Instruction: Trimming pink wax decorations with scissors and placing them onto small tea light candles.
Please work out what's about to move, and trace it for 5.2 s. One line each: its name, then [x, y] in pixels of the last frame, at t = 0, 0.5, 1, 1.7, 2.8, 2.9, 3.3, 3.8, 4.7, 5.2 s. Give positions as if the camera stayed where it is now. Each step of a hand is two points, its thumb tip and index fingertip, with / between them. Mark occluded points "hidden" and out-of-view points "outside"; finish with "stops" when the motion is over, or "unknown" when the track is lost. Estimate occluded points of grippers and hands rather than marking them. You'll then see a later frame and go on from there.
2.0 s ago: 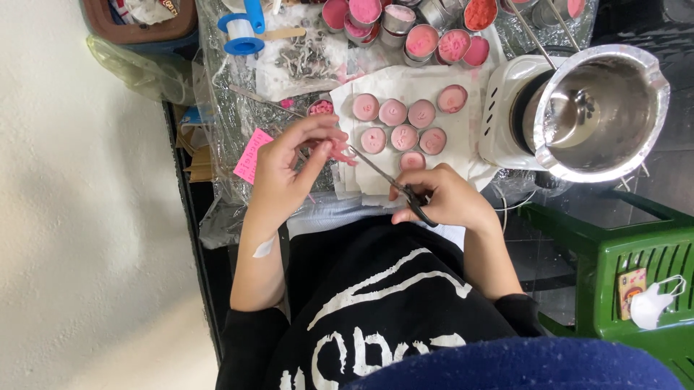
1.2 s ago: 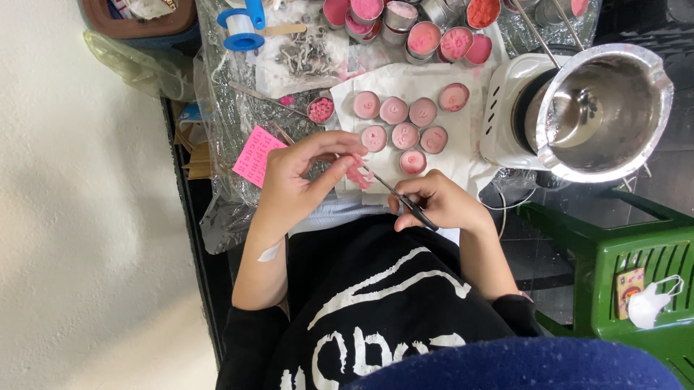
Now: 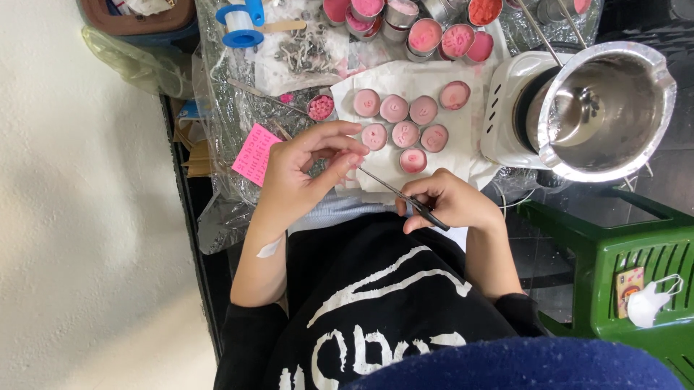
pink wax decoration sheet: [347, 167] [350, 156] [352, 156] [349, 149] [331, 156] [331, 155] [345, 147] [349, 142] [360, 133] [358, 134]
left hand: [354, 158]/[356, 124] [347, 164]/[341, 126] [348, 161]/[342, 134] [344, 153]/[343, 135] [355, 157]/[361, 144] [356, 157]/[363, 145] [366, 162]/[375, 143] [369, 160]/[377, 141] [349, 141]/[355, 113] [353, 141]/[352, 127]
right hand: [404, 234]/[408, 215] [403, 232]/[399, 210] [397, 230]/[392, 209] [401, 230]/[396, 212] [404, 231]/[399, 210] [404, 232]/[399, 210] [405, 233]/[403, 212] [404, 230]/[402, 211] [404, 219]/[404, 204] [403, 221]/[404, 205]

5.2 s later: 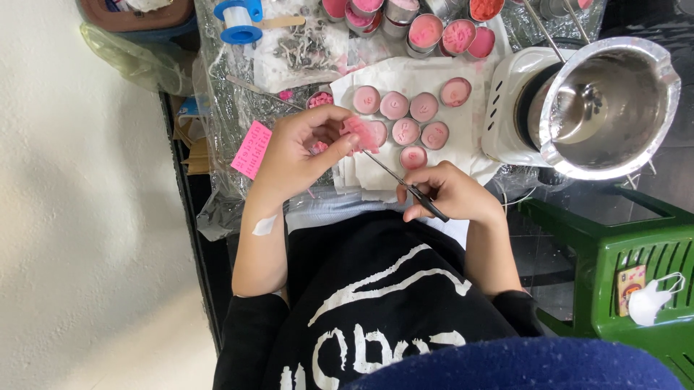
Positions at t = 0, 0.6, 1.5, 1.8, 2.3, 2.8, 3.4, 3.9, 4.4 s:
black-handled scissors: [406, 185] [405, 175] [407, 175] [405, 176] [392, 181] [386, 184] [358, 190] [364, 185] [366, 185]
pink wax decoration sheet: [360, 133] [356, 125] [357, 129] [356, 131] [339, 140] [333, 146] [304, 155] [314, 148] [305, 142]
left hand: [355, 140]/[354, 126] [349, 137]/[349, 130] [354, 142]/[347, 140] [354, 143]/[344, 145] [337, 151]/[325, 157] [332, 156]/[320, 162] [304, 165]/[295, 168] [312, 150]/[312, 149] [295, 146]/[295, 144]
right hand: [404, 221]/[405, 204] [396, 212]/[402, 186] [397, 209]/[405, 187] [397, 212]/[402, 189] [389, 218]/[393, 193] [381, 217]/[388, 194] [356, 220]/[366, 202] [360, 211]/[373, 197] [359, 215]/[377, 193]

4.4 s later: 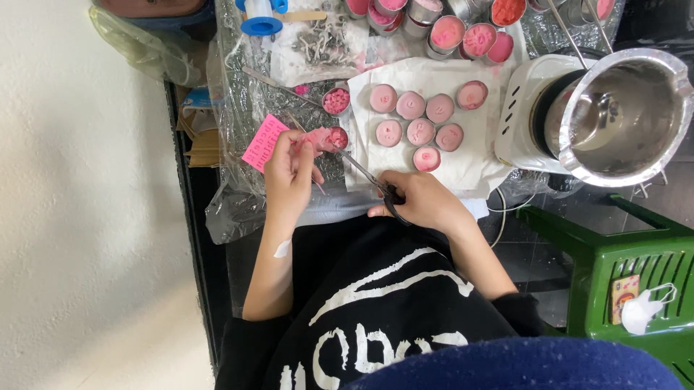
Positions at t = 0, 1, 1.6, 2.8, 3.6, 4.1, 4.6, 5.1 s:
black-handled scissors: [377, 185] [386, 195] [390, 186] [391, 193] [406, 201] [402, 198] [404, 193] [406, 199]
pink wax decoration sheet: [319, 140] [319, 138] [341, 146] [334, 153] [354, 144] [361, 138] [365, 129] [373, 145]
left hand: [309, 143]/[309, 141] [309, 141]/[319, 134] [332, 150]/[346, 139] [342, 153]/[346, 141] [366, 154]/[371, 126] [376, 153]/[379, 127] [369, 147]/[376, 111] [358, 173]/[375, 129]
right hand: [370, 215]/[388, 194] [380, 226]/[384, 206] [388, 222]/[386, 208] [391, 229]/[397, 216] [411, 238]/[419, 223] [407, 236]/[406, 219] [410, 229]/[400, 215] [415, 237]/[408, 220]

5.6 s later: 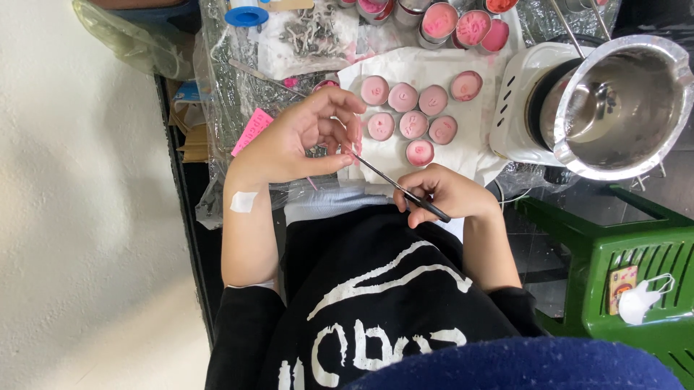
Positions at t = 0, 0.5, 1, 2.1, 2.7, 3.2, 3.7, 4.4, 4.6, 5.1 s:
black-handled scissors: [402, 190] [406, 195] [411, 188] [408, 187] [405, 182] [407, 174] [408, 169] [419, 173] [411, 167] [334, 124]
pink wax decoration sheet: [356, 141] [363, 160] [359, 150] [370, 141] [366, 133] [345, 141] [345, 141] [334, 136] [312, 113] [293, 124]
left hand: [348, 164]/[362, 112] [346, 176]/[374, 132] [356, 155]/[370, 117] [357, 156]/[357, 141] [356, 148]/[354, 119] [319, 134]/[317, 111] [337, 137]/[328, 134] [338, 140]/[328, 134] [305, 116]/[294, 116] [295, 137]/[281, 127]
right hand: [411, 231]/[406, 212] [416, 233]/[416, 215] [417, 226]/[421, 210] [409, 224]/[417, 207] [404, 216]/[411, 200] [400, 209]/[407, 192] [399, 202]/[408, 186] [401, 198]/[409, 183] [384, 169]/[390, 156] [347, 150]/[342, 126]

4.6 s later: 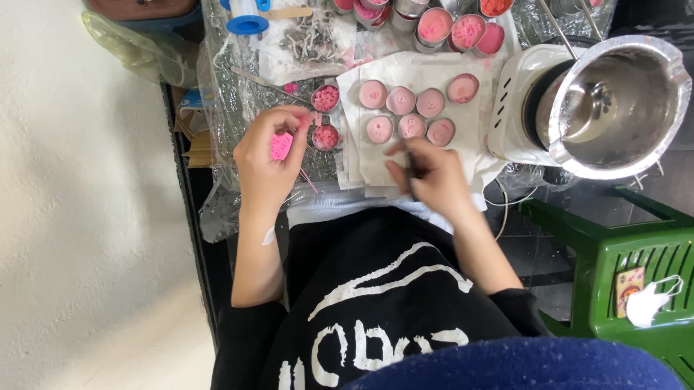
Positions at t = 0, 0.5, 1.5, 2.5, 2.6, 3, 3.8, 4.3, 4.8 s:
black-handled scissors: [411, 170] [335, 130] [410, 181] [565, 211] [570, 216] [567, 210] [586, 218] [576, 213] [574, 210]
pink wax decoration sheet: [311, 119] [294, 131] [358, 110] [614, 160] [603, 165] [617, 161] [637, 151] [638, 154] [641, 155]
left hand: [305, 123]/[294, 123] [297, 143]/[283, 134] [355, 122]/[348, 104] [606, 168]/[612, 150] [596, 170]/[600, 153] [616, 162]/[619, 152] [629, 155]/[635, 140] [635, 158]/[640, 141] [637, 153]/[640, 146]
right hand: [384, 172]/[390, 160] [349, 155]/[343, 132] [388, 212]/[391, 189] [546, 246]/[518, 233] [557, 254]/[521, 234] [549, 227]/[519, 226] [595, 262]/[526, 231] [568, 251]/[526, 231] [559, 243]/[525, 232]

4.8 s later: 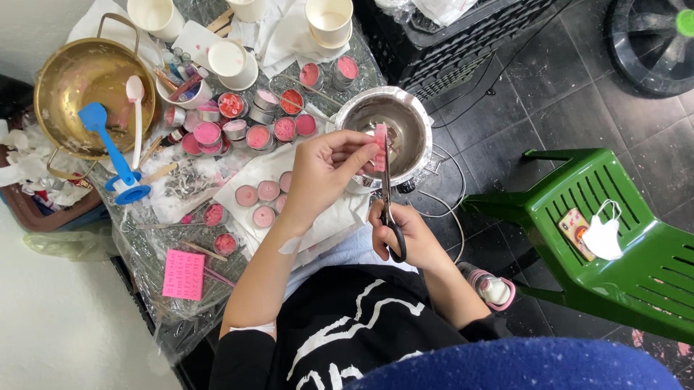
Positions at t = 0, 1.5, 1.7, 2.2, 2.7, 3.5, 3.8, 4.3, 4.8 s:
black-handled scissors: [387, 199] [391, 197] [390, 197] [392, 197] [393, 197] [400, 197] [383, 207] [306, 256] [289, 264]
pink wax decoration sheet: [380, 147] [362, 141] [373, 140] [380, 143] [380, 143] [364, 145] [344, 168] [262, 238] [248, 248]
left hand: [373, 149]/[377, 142] [351, 138]/[360, 138] [364, 139]/[376, 137] [369, 139]/[381, 138] [369, 143]/[379, 144] [358, 140]/[362, 140] [342, 172]/[343, 160] [273, 236]/[266, 226] [256, 245]/[252, 237]
right hand: [379, 230]/[380, 231] [408, 217]/[377, 226] [407, 220]/[377, 228] [409, 217]/[378, 226] [411, 212]/[379, 225] [420, 213]/[385, 224] [383, 223]/[370, 228] [314, 287]/[318, 283] [293, 294]/[307, 288]

